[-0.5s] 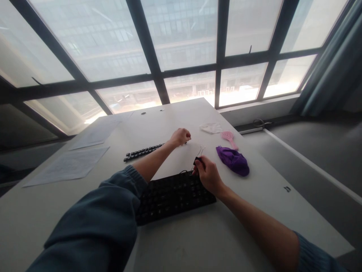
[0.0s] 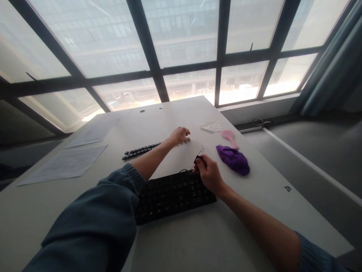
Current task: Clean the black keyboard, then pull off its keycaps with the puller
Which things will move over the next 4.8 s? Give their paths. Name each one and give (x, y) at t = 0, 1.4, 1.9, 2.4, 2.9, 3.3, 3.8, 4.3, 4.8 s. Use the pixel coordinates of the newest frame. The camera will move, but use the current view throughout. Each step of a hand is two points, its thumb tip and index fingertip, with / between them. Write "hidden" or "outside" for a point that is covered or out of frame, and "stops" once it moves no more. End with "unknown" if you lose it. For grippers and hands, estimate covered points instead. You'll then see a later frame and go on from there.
black binder clip used as keycap puller: (199, 158) (194, 169) (196, 167) (198, 164) (196, 169) (202, 163) (208, 156) (196, 165) (192, 170)
left hand: (189, 139)/(190, 135) (188, 175)/(191, 178) (197, 179)/(197, 179) (197, 178)/(197, 176) (196, 176)/(196, 175) (197, 175)/(195, 176) (197, 174)/(197, 173) (199, 181)/(196, 174) (199, 179)/(196, 178)
right hand: (197, 159)/(197, 165) (196, 171)/(195, 175) (196, 167)/(198, 173) (198, 165)/(200, 172) (197, 168)/(196, 174) (200, 164)/(199, 169) (207, 156)/(205, 161) (197, 166)/(197, 172) (194, 173)/(196, 175)

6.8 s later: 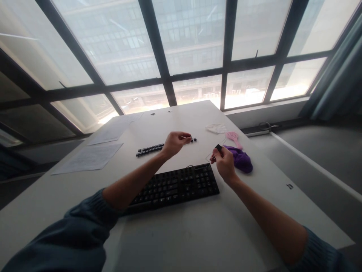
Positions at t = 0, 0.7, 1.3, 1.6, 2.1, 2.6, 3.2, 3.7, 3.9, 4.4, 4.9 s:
black binder clip used as keycap puller: (219, 148) (218, 147) (217, 147) (216, 148) (205, 158) (205, 161) (208, 158) (210, 157) (207, 158) stops
black keycap: (186, 138) (198, 137) stops
left hand: (193, 139)/(192, 137) (198, 139)/(201, 134) (196, 138)/(198, 132) (192, 138)/(193, 136) (197, 172)/(201, 172) (202, 174)/(203, 170) (205, 170)/(205, 170) (201, 165)/(204, 161) (196, 165)/(203, 160) (203, 172)/(206, 169) (205, 170)/(205, 170)
right hand: (214, 148)/(214, 154) (214, 147)/(214, 153) (212, 148)/(213, 153) (211, 151)/(211, 154) (203, 162)/(205, 165) (204, 165)/(207, 169) (206, 162)/(208, 167) (207, 160)/(208, 164) (206, 162)/(207, 167) stops

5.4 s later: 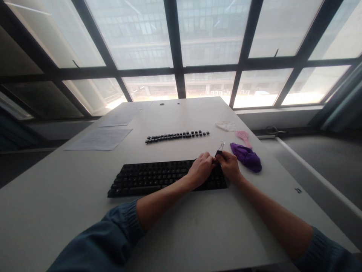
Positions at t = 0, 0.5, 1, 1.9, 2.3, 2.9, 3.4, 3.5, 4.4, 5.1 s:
black binder clip used as keycap puller: (219, 153) (215, 157) (217, 155) (219, 152) (225, 148) (233, 144) (234, 141) (235, 141) (228, 148) (223, 154)
black keycap: hidden hidden hidden hidden (216, 161) (207, 128) (211, 131) (211, 132) hidden hidden
left hand: (215, 165)/(214, 163) (215, 163)/(213, 165) (214, 164)/(213, 165) (214, 165)/(217, 161) (216, 165)/(219, 161) (210, 131)/(209, 128) (212, 133)/(212, 130) (212, 134)/(212, 130) (209, 154)/(210, 152) (214, 167)/(216, 165)
right hand: (216, 156)/(217, 161) (214, 159)/(218, 165) (216, 158)/(217, 163) (218, 155)/(219, 160) (222, 149)/(222, 155) (229, 144)/(228, 150) (230, 142)/(229, 148) (231, 142)/(229, 148) (225, 151)/(223, 153) (221, 156)/(221, 161)

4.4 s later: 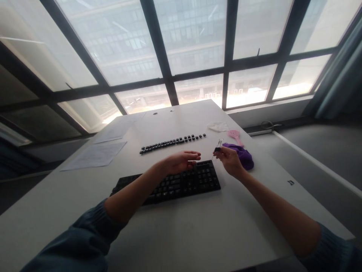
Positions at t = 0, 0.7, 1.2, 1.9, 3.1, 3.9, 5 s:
black binder clip used as keycap puller: (217, 150) (213, 156) (215, 153) (214, 158) (218, 153) (221, 150) (222, 147)
black keycap: hidden hidden hidden hidden (208, 160) (203, 153) (207, 131)
left hand: (199, 157)/(200, 155) (206, 169)/(208, 168) (205, 169)/(208, 168) (209, 170)/(210, 167) (212, 164)/(213, 159) (208, 153)/(209, 147) (207, 135)/(209, 131)
right hand: (214, 153)/(213, 155) (211, 158)/(212, 163) (212, 156)/(212, 159) (211, 163)/(211, 165) (214, 156)/(215, 159) (216, 150)/(217, 156) (217, 148)/(217, 153)

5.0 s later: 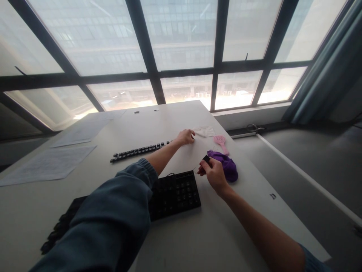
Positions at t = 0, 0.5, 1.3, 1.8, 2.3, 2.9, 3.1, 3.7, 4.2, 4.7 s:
black keyboard: (141, 206) (141, 206) (140, 206) (154, 192) (157, 193) stops
black binder clip used as keycap puller: (206, 159) (207, 159) (181, 183) (187, 167) (105, 181) (109, 179) (109, 179) (112, 176) stops
black keycap: hidden hidden hidden hidden hidden hidden hidden (74, 204) (100, 167) (107, 168)
left hand: (193, 142)/(195, 136) (178, 132)/(179, 128) (67, 212)/(79, 207) (78, 202)/(91, 195) (79, 203)/(91, 198) (89, 213)/(93, 206) (86, 210)/(91, 208) (81, 202)/(88, 200) (103, 169)/(106, 164) (110, 169)/(112, 166)
right hand: (201, 160)/(201, 166) (201, 161)/(201, 167) (173, 189)/(176, 188) (179, 170)/(183, 168) (99, 186)/(101, 190) (103, 185)/(104, 190) (103, 184)/(103, 191) (105, 181)/(106, 187) stops

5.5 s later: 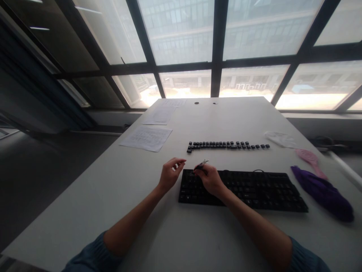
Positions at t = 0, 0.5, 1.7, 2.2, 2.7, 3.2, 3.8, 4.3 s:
black binder clip used as keycap puller: (199, 167) (197, 169) (193, 175) (195, 172) (197, 167) (202, 164) stops
black keycap: hidden hidden hidden hidden (191, 177) (193, 151) stops
left hand: (184, 163)/(186, 162) (186, 176)/(189, 175) (189, 182)/(191, 182) (190, 180)/(192, 179) (190, 181)/(194, 178) (194, 153)/(194, 151) (194, 152)/(194, 151) (188, 148)/(189, 147)
right hand: (196, 170)/(194, 173) (195, 172)/(195, 177) (190, 178)/(189, 183) (192, 176)/(191, 180) (194, 170)/(196, 177) (198, 166)/(197, 171) stops

